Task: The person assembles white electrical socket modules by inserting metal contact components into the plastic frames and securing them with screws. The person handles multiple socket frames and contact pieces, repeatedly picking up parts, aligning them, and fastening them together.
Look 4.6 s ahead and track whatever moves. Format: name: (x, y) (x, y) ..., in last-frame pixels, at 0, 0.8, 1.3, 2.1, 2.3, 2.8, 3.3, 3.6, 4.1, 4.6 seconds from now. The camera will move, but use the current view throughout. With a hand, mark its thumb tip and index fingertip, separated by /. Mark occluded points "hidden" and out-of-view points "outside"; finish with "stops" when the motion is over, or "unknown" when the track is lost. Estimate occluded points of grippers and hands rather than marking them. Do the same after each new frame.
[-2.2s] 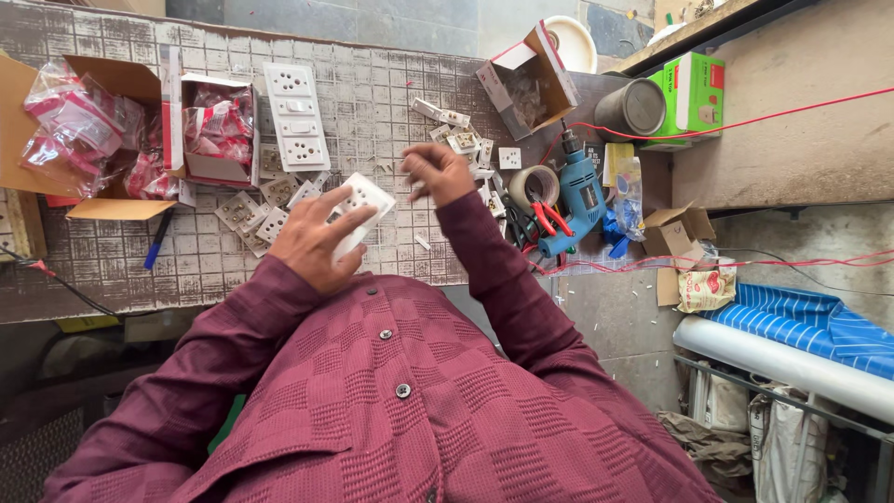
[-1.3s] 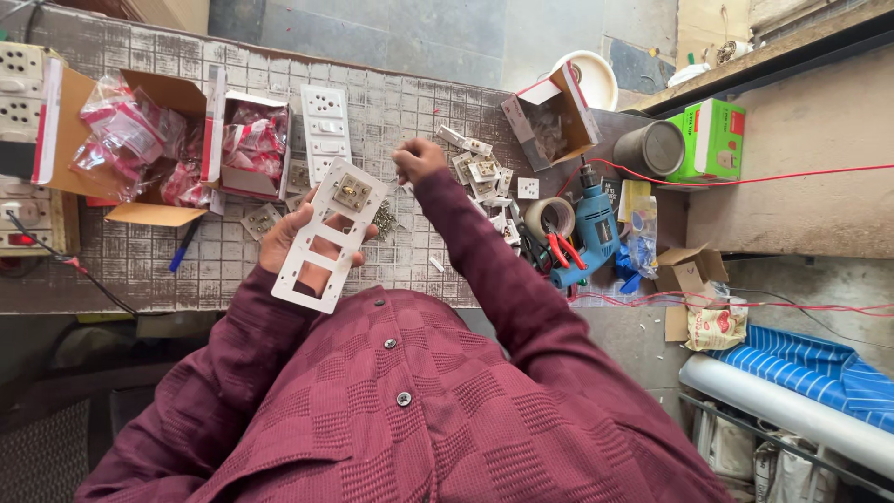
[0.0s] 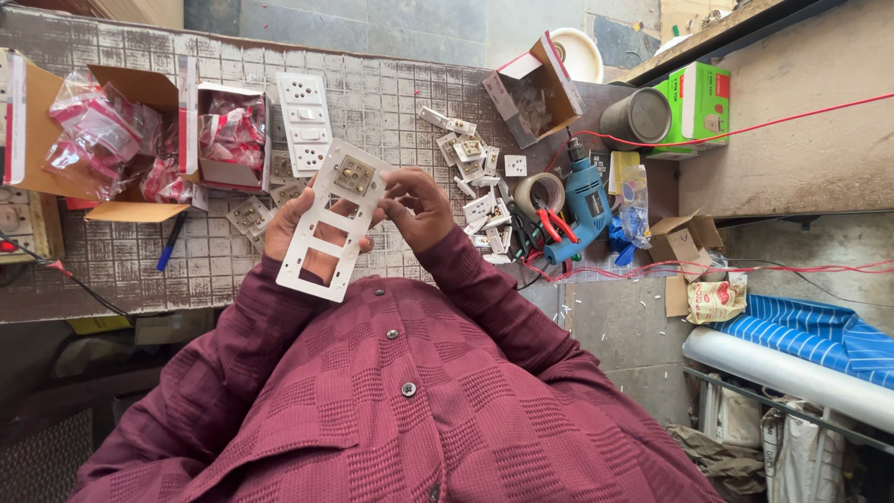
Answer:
white switchboard frame plate with socket: (334, 221) (333, 217) (305, 212) (329, 225) (339, 236) (348, 246) stops
left hand: (305, 192)/(342, 166) (304, 187)/(347, 163) (279, 184)/(306, 154) (317, 191)/(346, 169) (333, 201)/(354, 183) (351, 212)/(372, 197) stops
right hand: (382, 206)/(387, 182) (396, 194)/(396, 186) (379, 182)/(377, 179) (387, 200)/(398, 192) (396, 168)/(396, 166) (387, 202)/(391, 189) (386, 199)/(377, 202) (410, 195)/(388, 197) (407, 188)/(390, 191) (402, 181)/(391, 191)

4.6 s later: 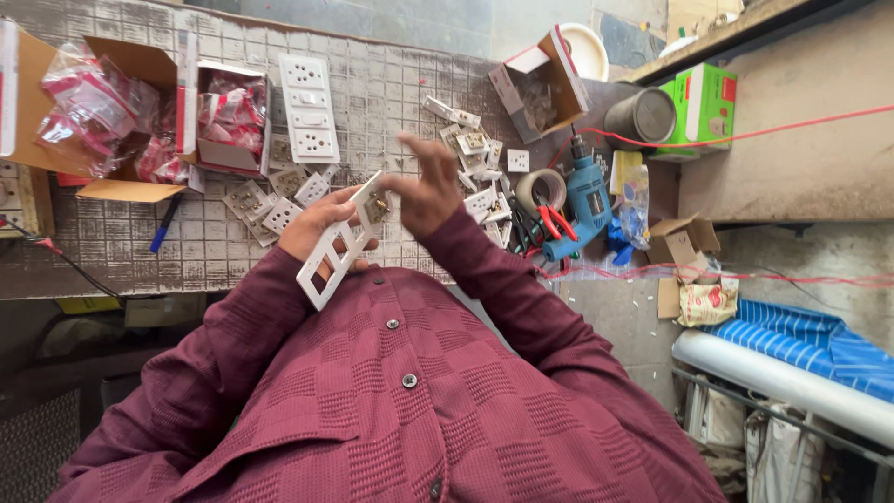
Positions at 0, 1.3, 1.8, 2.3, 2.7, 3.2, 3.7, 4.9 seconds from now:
white switchboard frame plate with socket: (342, 240) (354, 197) (353, 207) (319, 210) (321, 212) (336, 204) (338, 209) (356, 205)
white rocker switch module: (439, 108) (406, 165) (357, 194) (322, 195) (323, 196) (342, 191) (344, 194) (361, 193)
left hand: (348, 207)/(367, 189) (336, 176)/(338, 146) (345, 191)/(341, 164) (309, 190)/(305, 164) (309, 191)/(306, 164) (328, 186)/(322, 159) (332, 189)/(330, 166) (343, 194)/(344, 165)
right hand: (401, 173)/(389, 183) (428, 160)/(430, 147) (389, 188)/(402, 187) (447, 110)/(443, 104) (435, 138)/(431, 142) (415, 131)/(417, 130) (373, 205)/(365, 200) (414, 144)/(412, 140)

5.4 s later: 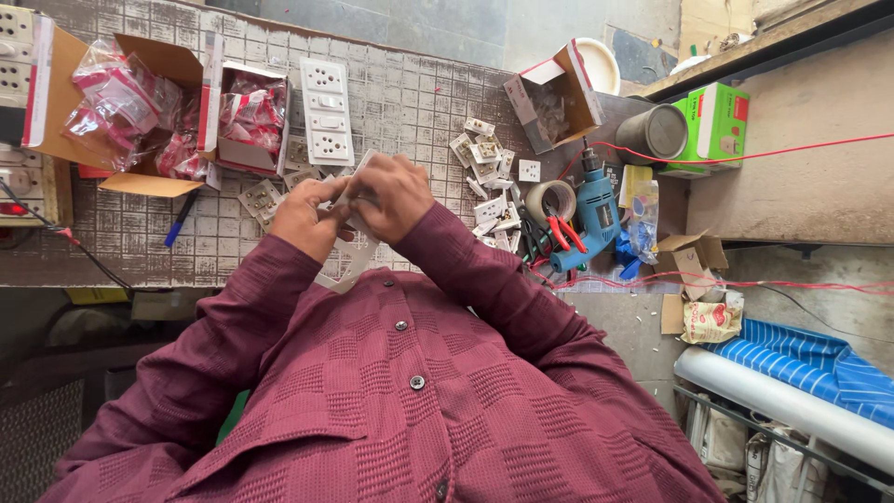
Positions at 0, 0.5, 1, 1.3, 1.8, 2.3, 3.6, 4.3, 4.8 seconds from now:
white switchboard frame plate with socket: (355, 224) (366, 218) (375, 206) (367, 201) (349, 195) (355, 193) (351, 189) (346, 170) (316, 183)
white rocker switch module: (365, 207) (374, 210) (382, 203) (370, 193) (359, 183) (364, 181) (358, 176) (352, 159) (321, 172)
left hand: (350, 210)/(354, 182) (349, 201)/(347, 185) (391, 252)/(377, 198) (371, 235)/(374, 203) (315, 183)/(351, 170) (323, 185)/(353, 167) (311, 177)/(359, 166) (301, 161)/(356, 150) (274, 178)/(319, 164)
right hand: (358, 203)/(357, 198) (409, 187)/(414, 172) (421, 182)/(423, 178) (448, 153)/(444, 149) (425, 169)/(430, 165) (423, 167)/(427, 164) (392, 197)/(389, 196) (396, 198)/(385, 194) (349, 210)/(353, 206)

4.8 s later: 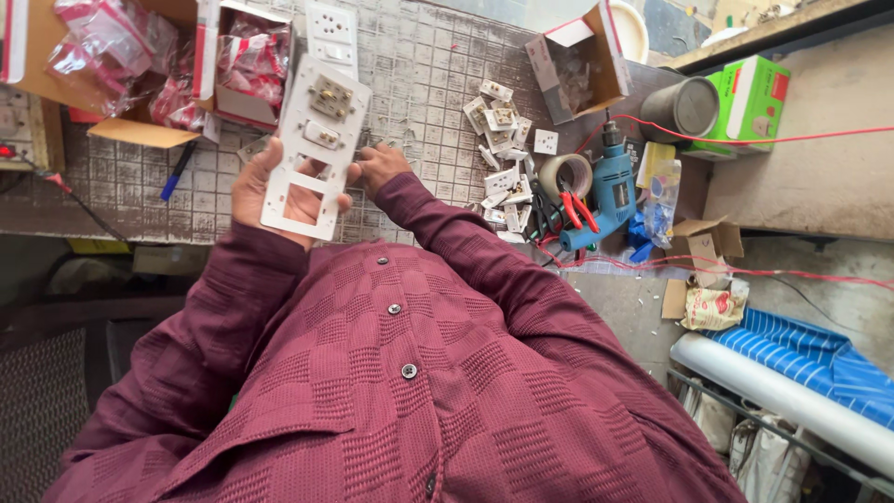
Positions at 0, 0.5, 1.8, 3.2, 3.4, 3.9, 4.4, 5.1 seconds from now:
white switchboard frame plate with socket: (316, 148) (332, 178) (354, 196) (354, 189) (334, 159) (261, 165) (246, 164) (290, 138)
white rocker switch module: (321, 136) (343, 162) (365, 184) (367, 177) (335, 171) (258, 156) (244, 152) (285, 122)
left hand: (268, 141)/(320, 126) (295, 162)/(328, 143) (333, 172)/(350, 169) (334, 167)/(349, 161) (345, 189)/(298, 116) (242, 169)/(236, 139) (226, 167)/(216, 138) (267, 144)/(260, 114)
right hand: (352, 176)/(357, 172) (332, 135)/(329, 115) (393, 157)/(369, 162) (392, 152)/(383, 160) (464, 120)/(451, 107) (392, 160)/(380, 150) (369, 144)/(346, 113) (286, 145)/(259, 97)

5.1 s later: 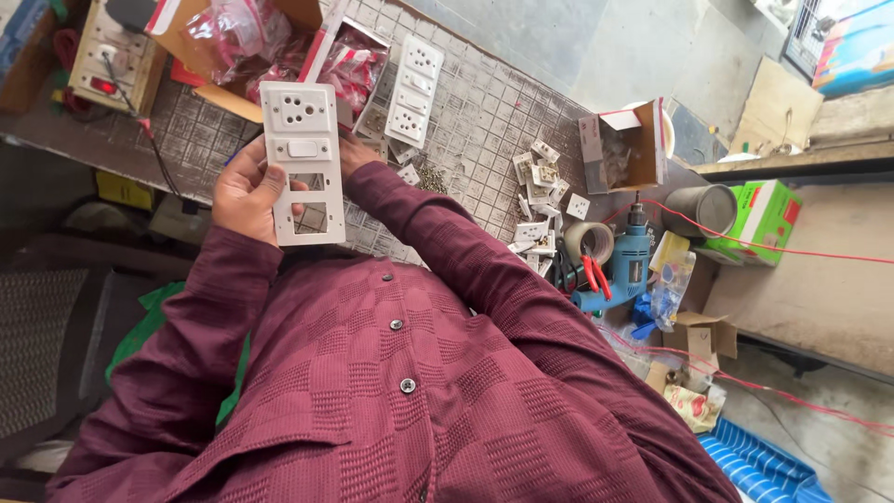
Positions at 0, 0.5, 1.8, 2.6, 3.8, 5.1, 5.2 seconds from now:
white switchboard frame plate with socket: (303, 163) (355, 162) (385, 178) (400, 177) (393, 188) (413, 200) (414, 203)
white rocker switch module: (303, 148) (361, 147) (397, 167) (412, 167) (402, 178) (425, 193) (425, 195)
white rocker switch module: hidden (436, 170) (376, 189) (393, 193) (381, 201) (398, 208) (398, 210)
left hand: (279, 163)/(282, 134) (333, 150)/(345, 134) (370, 176)/(382, 146) (390, 181)/(394, 142) (364, 181)/(382, 156) (389, 191)/(406, 174) (390, 191)/(402, 160)
right hand: (299, 168)/(286, 120) (444, 187)/(455, 162) (466, 189)/(467, 181) (436, 222)/(432, 213) (413, 183)/(415, 161) (470, 182)/(469, 163) (472, 185)/(474, 167)

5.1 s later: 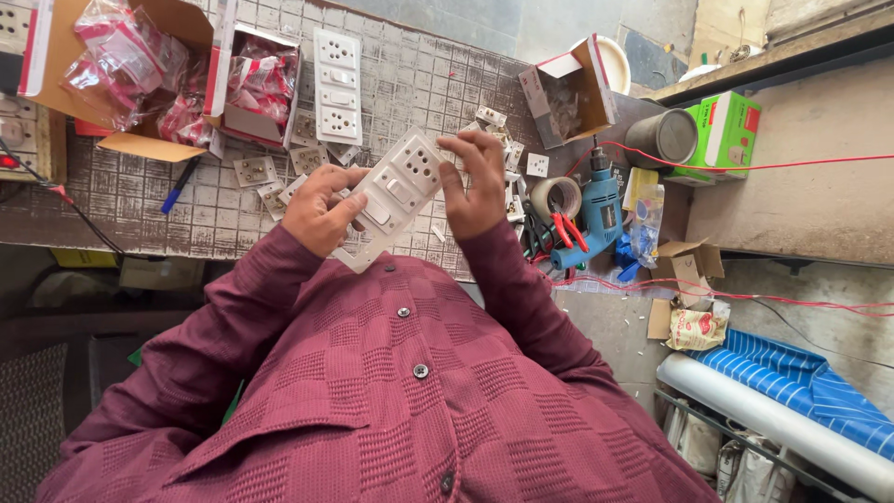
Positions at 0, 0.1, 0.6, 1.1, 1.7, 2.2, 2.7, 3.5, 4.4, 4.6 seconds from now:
white switchboard frame plate with socket: (387, 200) (388, 203) (387, 173) (334, 150) (335, 157) (334, 160) (353, 149) (351, 149) stops
white rocker switch module: (397, 190) (397, 192) (392, 166) (344, 140) (348, 147) (347, 149) (362, 140) (361, 136) stops
white rocker switch module: (374, 211) (374, 213) (352, 190) (330, 167) (334, 174) (333, 175) (349, 168) stops
left hand: (361, 197)/(373, 177) (362, 198)/(366, 164) (375, 229)/(373, 196) (287, 164)/(302, 152) (292, 171)/(307, 157) (290, 174)/(308, 157) (305, 171)/(323, 153) (294, 159)/(346, 155) (291, 158)/(339, 155) (289, 161)/(338, 156)
right hand: (438, 169)/(431, 151) (440, 170)/(438, 152) (458, 143)/(451, 126) (380, 180)/(380, 176) (390, 180)/(394, 177) (394, 167)/(400, 164) (378, 178)/(372, 175) (376, 191)/(380, 181) (389, 169)/(389, 166) (387, 172)/(387, 170)

